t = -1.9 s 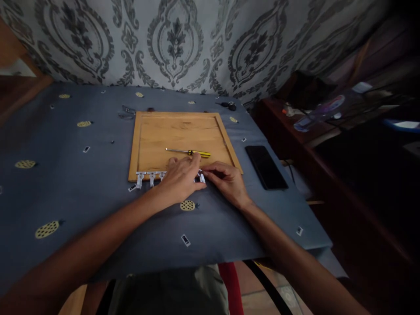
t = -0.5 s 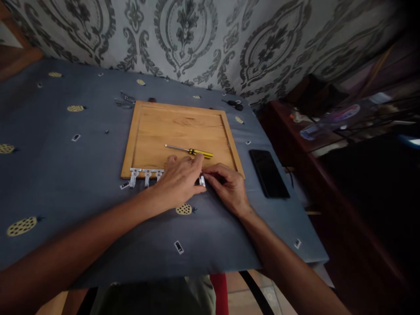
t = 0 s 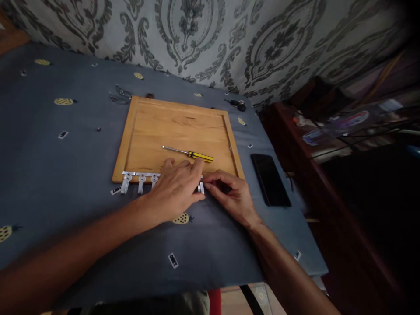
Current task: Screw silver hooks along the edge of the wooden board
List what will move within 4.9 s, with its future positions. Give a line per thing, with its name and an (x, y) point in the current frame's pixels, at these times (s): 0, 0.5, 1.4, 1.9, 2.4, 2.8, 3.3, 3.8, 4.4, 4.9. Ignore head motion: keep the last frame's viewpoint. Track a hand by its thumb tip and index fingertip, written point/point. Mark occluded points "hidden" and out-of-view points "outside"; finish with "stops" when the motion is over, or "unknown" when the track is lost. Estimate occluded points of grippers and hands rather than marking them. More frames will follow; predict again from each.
right hand: (204, 183)/(202, 183) (205, 182)/(206, 181) (201, 181)/(202, 176) (201, 182)/(205, 177) (214, 180)/(211, 182) (215, 192)/(207, 183) (215, 189)/(205, 183) (218, 194)/(203, 180) (222, 191)/(208, 179) (220, 194)/(205, 181)

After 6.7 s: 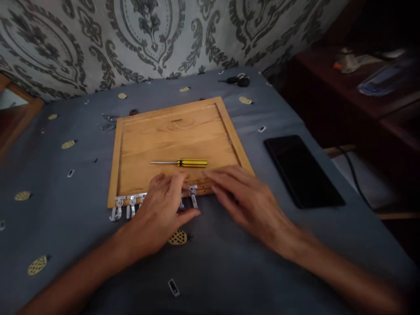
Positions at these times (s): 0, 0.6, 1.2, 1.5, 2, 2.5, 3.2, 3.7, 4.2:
yellow and black screwdriver: (182, 163) (191, 158) (244, 193) (239, 189) (231, 190) (223, 193) (173, 193) (171, 199) (170, 203)
right hand: (215, 185)/(197, 177) (209, 162)/(205, 157) (314, 186)/(280, 173) (288, 182)/(259, 170) (267, 179)/(245, 172) (249, 187)/(239, 178) (193, 185)/(186, 163) (180, 183)/(191, 175) (170, 189)/(188, 188)

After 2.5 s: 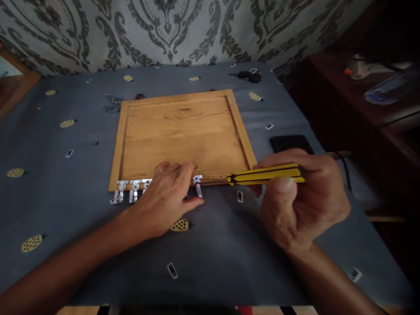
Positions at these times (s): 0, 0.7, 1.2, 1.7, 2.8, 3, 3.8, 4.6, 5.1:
yellow and black screwdriver: (241, 178) (197, 171) (194, 177) (193, 180) (188, 174) (191, 174) (227, 155) (220, 162) (220, 162)
left hand: (198, 197)/(197, 176) (200, 196)/(198, 176) (198, 195)/(198, 173) (198, 195)/(197, 171) (196, 195)/(195, 166) (196, 193)/(195, 166) (197, 193)/(195, 168) (198, 194)/(196, 170) (203, 197)/(198, 164)
right hand: (268, 174)/(257, 165) (213, 167)/(211, 141) (199, 164)/(213, 155) (188, 170)/(206, 170) (166, 167)/(205, 159) (171, 169)/(204, 150) (235, 145)/(243, 150) (204, 189)/(196, 183) (185, 142)/(185, 139)

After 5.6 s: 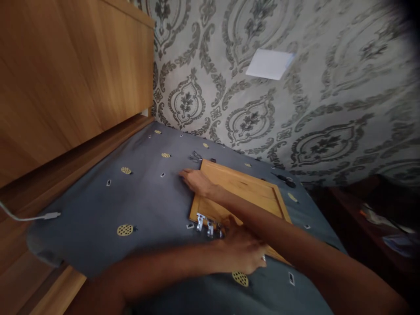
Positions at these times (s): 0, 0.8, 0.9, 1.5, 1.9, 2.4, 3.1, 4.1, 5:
small dark screw: (191, 174) (203, 168) (235, 182) (265, 244) (263, 243) (263, 242) (261, 242) hidden hidden
left hand: (266, 260)/(273, 248) (262, 259)/(262, 239) (259, 258)/(262, 233) (255, 256)/(261, 226) (255, 254)/(262, 226) (254, 255)/(262, 227) (255, 255)/(263, 230) (256, 257)/(260, 232) (260, 260)/(263, 233)
right hand: (186, 178)/(180, 179) (208, 176)/(201, 171) (233, 183)/(230, 179) (263, 242)/(262, 241) (262, 242)/(257, 239) (263, 240)/(254, 240) (262, 244)/(252, 240) (268, 247)/(258, 238) (257, 239)/(255, 241)

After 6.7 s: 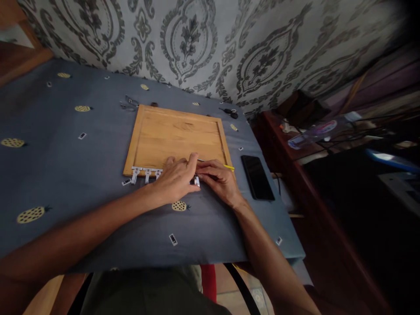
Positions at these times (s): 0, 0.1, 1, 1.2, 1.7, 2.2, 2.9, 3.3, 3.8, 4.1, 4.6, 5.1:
yellow and black screwdriver: (224, 165) (224, 165) (224, 165) (224, 165) (214, 164) (226, 157) (253, 150) (229, 162) (226, 161) (224, 161) (221, 162) (217, 159)
right hand: (198, 174)/(191, 173) (197, 175)/(192, 174) (196, 174)/(192, 174) (196, 174)/(191, 173) (213, 163)/(211, 161) (224, 160)/(226, 158) (270, 144)/(265, 144) (239, 156)/(235, 158) (235, 155)/(231, 157) (232, 156)/(229, 158) (225, 158)/(227, 153) (211, 154)/(222, 160)

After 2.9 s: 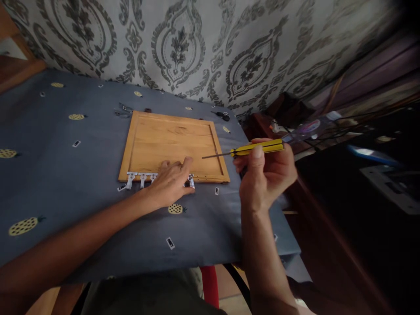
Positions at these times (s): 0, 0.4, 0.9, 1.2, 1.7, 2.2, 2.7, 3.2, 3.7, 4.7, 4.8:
yellow and black screwdriver: (240, 151) (220, 163) (217, 162) (215, 163) (212, 164) (208, 161) (203, 157) (205, 160) stops
right hand: (255, 145)/(251, 146) (229, 157)/(226, 160) (225, 157)/(223, 159) (222, 157)/(220, 159) (215, 160)/(218, 155) (203, 156)/(214, 162) (201, 152)/(212, 154) (206, 156)/(210, 154) (206, 157)/(207, 150) stops

